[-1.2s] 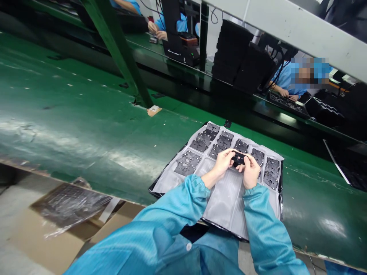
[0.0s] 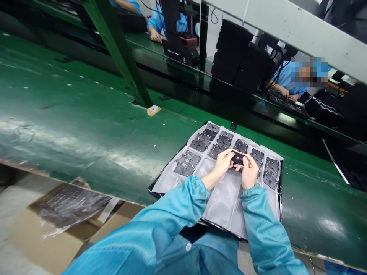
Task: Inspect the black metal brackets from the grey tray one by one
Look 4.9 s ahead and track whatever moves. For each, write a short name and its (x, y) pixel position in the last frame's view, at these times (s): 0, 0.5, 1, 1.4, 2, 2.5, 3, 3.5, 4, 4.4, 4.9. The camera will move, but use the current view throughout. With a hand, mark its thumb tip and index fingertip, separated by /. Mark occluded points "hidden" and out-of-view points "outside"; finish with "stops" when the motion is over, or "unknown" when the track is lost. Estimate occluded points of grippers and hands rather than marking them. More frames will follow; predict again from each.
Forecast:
black metal bracket: (238, 158) (238, 158) (241, 159) (240, 159) (227, 152) (178, 172) (182, 177) (180, 175) (175, 180) stops
black metal bracket: (233, 126) (233, 126) (233, 126) (233, 126) (233, 126) (233, 126) (233, 126) (233, 126) (233, 126) (259, 136) (273, 142)
left hand: (235, 154)/(237, 154) (234, 156)/(237, 154) (237, 153)/(238, 152) (237, 154)/(238, 152) (221, 147)/(223, 146) (175, 172)/(176, 167) (183, 186)/(189, 172) (181, 182)/(187, 170) (227, 147)/(231, 140) (255, 141)/(250, 132) (260, 143)/(255, 134)
right hand: (245, 158)/(243, 155) (244, 158)/(242, 155) (247, 157)/(245, 156) (246, 157)/(245, 156) (246, 158)/(241, 157) (236, 160)/(233, 162) (234, 161)/(231, 163) (233, 162)/(230, 165) (233, 163)/(230, 166) (233, 165)/(229, 164) (234, 162)/(237, 153)

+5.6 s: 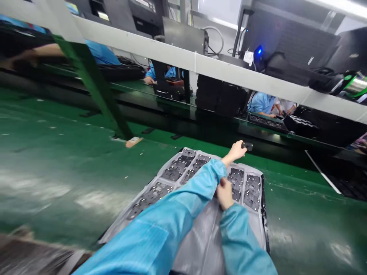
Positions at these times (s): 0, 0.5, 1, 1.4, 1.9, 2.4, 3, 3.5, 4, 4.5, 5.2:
black metal bracket: (247, 146) (225, 173) (230, 179) (233, 179) (233, 179) (233, 176) (232, 178) stops
left hand: (243, 152)/(245, 150) (223, 179)/(222, 172) (225, 180)/(222, 183) (225, 180)/(223, 184) (225, 180)/(222, 184) (223, 177)/(220, 182) (224, 177)/(225, 175) (219, 173)/(223, 173) stops
right hand: (217, 181)/(215, 181) (230, 175)/(229, 174) (232, 174)/(231, 178) (233, 175)/(232, 180) (233, 175)/(231, 180) (236, 177)/(234, 174) (228, 176)/(229, 176) (225, 176)/(226, 179) stops

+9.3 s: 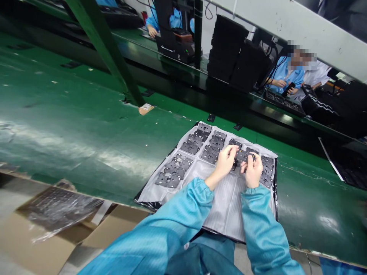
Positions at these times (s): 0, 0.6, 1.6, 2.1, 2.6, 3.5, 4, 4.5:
black metal bracket: (244, 156) (244, 158) (243, 159) (247, 160) (190, 169) (173, 177) hidden hidden
black metal bracket: (211, 118) (211, 118) (211, 118) (211, 118) (211, 118) (211, 118) (211, 118) (222, 132)
left hand: (237, 150)/(239, 148) (241, 153)/(242, 151) (238, 154)/(242, 154) (241, 155)/(246, 155) (188, 164)/(192, 160) (168, 184)/(175, 173) (224, 134)/(220, 126) (243, 132)/(238, 126)

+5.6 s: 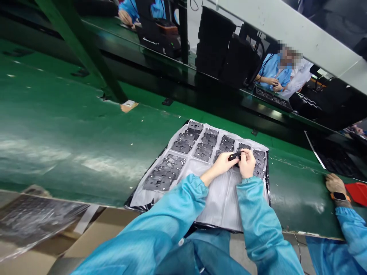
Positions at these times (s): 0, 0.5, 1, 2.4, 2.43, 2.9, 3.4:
left hand: (240, 161)/(235, 163) (239, 160)/(235, 163) (239, 159)/(236, 163) (242, 162)/(239, 164) (242, 162)/(239, 164) (232, 150)/(234, 150) (229, 150)/(232, 149)

